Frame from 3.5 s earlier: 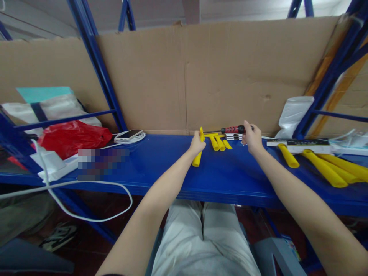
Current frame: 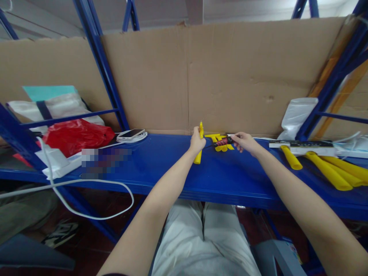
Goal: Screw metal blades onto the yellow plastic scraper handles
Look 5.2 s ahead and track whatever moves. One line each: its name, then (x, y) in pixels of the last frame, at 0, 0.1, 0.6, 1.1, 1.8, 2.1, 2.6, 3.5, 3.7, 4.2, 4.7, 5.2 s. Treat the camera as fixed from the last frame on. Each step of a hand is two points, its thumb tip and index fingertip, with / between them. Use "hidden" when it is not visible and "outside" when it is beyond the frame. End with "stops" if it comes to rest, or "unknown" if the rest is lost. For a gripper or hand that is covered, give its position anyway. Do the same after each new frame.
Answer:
yellow plastic scraper handle: (200, 144) (201, 144) (210, 145) (213, 144) (207, 143) (207, 144) (214, 149) (217, 147) (216, 147) (216, 147) (201, 143) (212, 146)
red and black screwdriver: (222, 142) (217, 147) (218, 151) stops
left hand: (203, 140)/(202, 128) (203, 140)/(203, 127) (213, 145)/(219, 133) (215, 147)/(225, 135) (211, 142)/(215, 128) (212, 143)/(215, 127) (222, 147)/(218, 132) (223, 141)/(223, 133) (223, 141)/(225, 133) (222, 140)/(225, 131) (207, 138)/(204, 124) (215, 150)/(225, 140)
right hand: (226, 135)/(231, 139) (221, 145)/(227, 145) (221, 145)/(221, 142) (223, 137)/(225, 139) (238, 136)/(237, 139) (252, 144)/(250, 146) (246, 142)/(246, 143) (237, 126)/(224, 127) (235, 129)/(224, 128) (234, 130)/(226, 129) (255, 133)/(246, 132) (254, 136)/(244, 137)

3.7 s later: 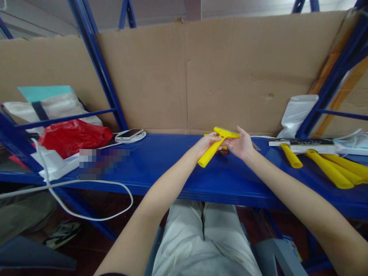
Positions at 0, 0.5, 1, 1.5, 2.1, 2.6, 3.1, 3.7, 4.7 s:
yellow plastic scraper handle: (216, 146) (215, 146) (200, 142) (211, 145) stops
thin metal blade: hidden hidden hidden hidden hidden hidden (228, 141) (253, 136) hidden
left hand: (223, 140)/(225, 131) (221, 139)/(224, 130) (206, 137)/(203, 123) (214, 149)/(224, 139) (215, 149)/(224, 141) (215, 147)/(226, 141) (212, 147)/(223, 143) stops
right hand: (234, 127)/(223, 127) (233, 128)/(225, 127) (254, 132)/(245, 130) (254, 134)/(244, 135) (256, 131)/(245, 134) (250, 147)/(241, 146) (232, 138)/(231, 143) (251, 133)/(253, 140) (252, 142)/(260, 144)

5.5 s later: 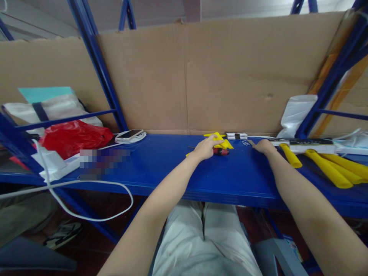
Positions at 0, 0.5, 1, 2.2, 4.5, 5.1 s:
left hand: (211, 148)/(223, 142) (212, 148)/(221, 138) (214, 148)/(226, 142) (213, 148)/(225, 142) (210, 147)/(220, 139) (209, 147)/(220, 132)
right hand: (249, 143)/(255, 146) (235, 138)/(233, 135) (229, 141)/(220, 138) (231, 143)/(228, 143) unknown

